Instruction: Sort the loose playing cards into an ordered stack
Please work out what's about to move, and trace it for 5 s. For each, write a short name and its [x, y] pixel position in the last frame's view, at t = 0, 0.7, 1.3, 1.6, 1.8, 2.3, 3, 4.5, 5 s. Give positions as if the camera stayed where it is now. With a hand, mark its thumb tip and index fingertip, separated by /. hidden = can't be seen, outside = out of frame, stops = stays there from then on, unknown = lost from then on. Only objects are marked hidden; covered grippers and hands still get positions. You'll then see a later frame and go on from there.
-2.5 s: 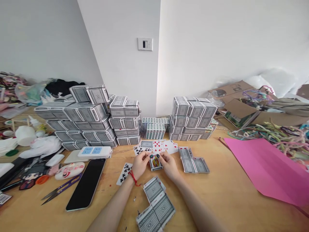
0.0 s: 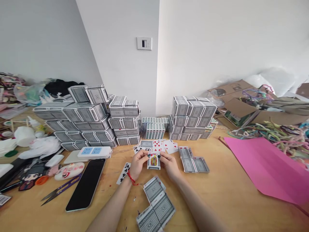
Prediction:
right hand: [159, 156]/[155, 154] [158, 157]/[158, 157] [158, 159]/[159, 158] [159, 159]/[160, 158] [159, 159]/[160, 158] [159, 160]/[160, 158] [158, 160]/[160, 159] [155, 158]/[155, 158] [154, 159]/[155, 161]

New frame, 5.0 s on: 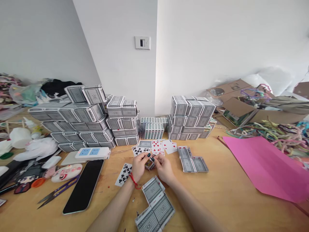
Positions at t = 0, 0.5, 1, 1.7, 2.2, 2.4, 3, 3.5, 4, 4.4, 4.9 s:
folded face card with grey patterned back: [150, 162] [152, 162] [152, 162] [152, 161] [153, 163] [154, 162] [154, 165] [153, 167] [153, 166] [155, 158] [152, 164]
left hand: [150, 156]/[153, 157] [153, 157]/[152, 161] [151, 157]/[153, 158] [150, 158]/[152, 155] [149, 159]/[151, 161] [150, 159]/[150, 162] [152, 159]/[151, 165] [151, 159]/[150, 166] [152, 157]/[151, 164] [150, 158]/[151, 158] [149, 156]/[147, 162]
right hand: [153, 159]/[154, 162] [154, 160]/[155, 162] [155, 159]/[154, 160] [155, 159]/[153, 159] [157, 159]/[156, 161] [158, 159]/[157, 161] [157, 161]/[156, 162] [156, 162]/[156, 164] [156, 160]/[158, 163] [159, 156]/[160, 158] [155, 160]/[155, 170]

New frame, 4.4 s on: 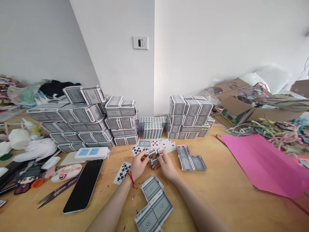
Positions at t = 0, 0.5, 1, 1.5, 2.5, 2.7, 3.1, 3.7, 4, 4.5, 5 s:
folded face card with grey patterned back: [154, 157] [150, 163] [154, 157] [153, 158] stops
left hand: [149, 157]/[150, 157] [147, 155]/[146, 161] [148, 156]/[147, 164] [149, 157]/[148, 164] [151, 158]/[151, 158] [152, 158]/[153, 153] [149, 157]/[151, 154] [147, 155]/[149, 154] [146, 154]/[148, 152] [147, 155]/[150, 151] [149, 158]/[151, 151]
right hand: [158, 155]/[159, 157] [154, 159]/[154, 169] [158, 153]/[156, 164] [155, 156]/[158, 164] [157, 156]/[155, 152] [157, 157]/[154, 152] [156, 159]/[154, 152] [158, 157]/[156, 154] stops

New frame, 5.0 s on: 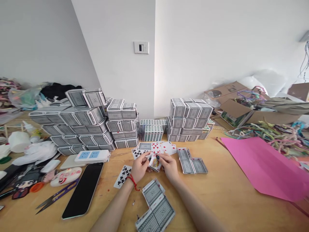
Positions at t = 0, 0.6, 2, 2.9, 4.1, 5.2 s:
folded face card with grey patterned back: [155, 162] [162, 153] [161, 158] [159, 160] [155, 161] [156, 160]
left hand: [150, 161]/[152, 153] [148, 159]/[150, 156] [146, 157]/[146, 156] [150, 159]/[152, 153] [151, 168]/[156, 154] [153, 166]/[155, 153]
right hand: [160, 158]/[157, 156] [165, 155]/[168, 156] [163, 157]/[161, 155] [162, 158]/[158, 155] [159, 157]/[159, 154] [157, 160]/[156, 157]

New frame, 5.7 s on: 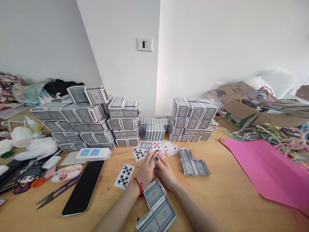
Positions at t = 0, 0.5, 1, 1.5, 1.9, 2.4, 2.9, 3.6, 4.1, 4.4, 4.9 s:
left hand: [153, 164]/[160, 152] [153, 171]/[160, 154] [150, 157]/[155, 153] [155, 168]/[159, 158] [155, 168]/[157, 155] [156, 172]/[157, 156] [154, 169]/[156, 154] [152, 167]/[155, 154] [151, 166]/[156, 154] stops
right hand: [158, 159]/[153, 157] [155, 162]/[155, 157] [157, 164]/[162, 151] [158, 167]/[157, 152] [157, 167]/[160, 148] [161, 166]/[163, 147] [163, 158]/[161, 148] [160, 158]/[156, 154] [160, 159]/[155, 161] [160, 159]/[155, 159] [160, 158]/[161, 163]

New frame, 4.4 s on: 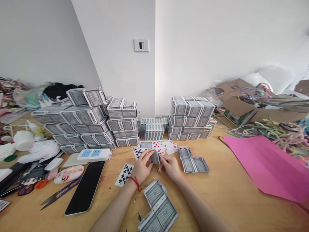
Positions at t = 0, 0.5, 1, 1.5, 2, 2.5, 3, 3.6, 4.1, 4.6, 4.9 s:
folded face card with grey patterned back: [155, 158] [156, 158] [154, 156] [156, 158] [155, 162] [157, 162] [157, 162] [156, 162] [156, 160] [156, 150] [156, 147]
left hand: [150, 164]/[155, 152] [150, 164]/[155, 152] [150, 162]/[153, 151] [150, 164]/[157, 153] [154, 158]/[154, 159] [156, 159]/[154, 165] [154, 159]/[154, 167] [156, 160]/[154, 169] [152, 158]/[150, 168] [144, 155]/[146, 161] [143, 157]/[143, 151]
right hand: [160, 157]/[155, 158] [160, 157]/[160, 162] [158, 160]/[157, 157] [159, 162]/[158, 164] [158, 158]/[157, 163] [161, 156]/[159, 165] [160, 157]/[158, 165] [162, 155]/[160, 163] [157, 159]/[158, 163] [162, 154]/[160, 154] [166, 154]/[164, 149]

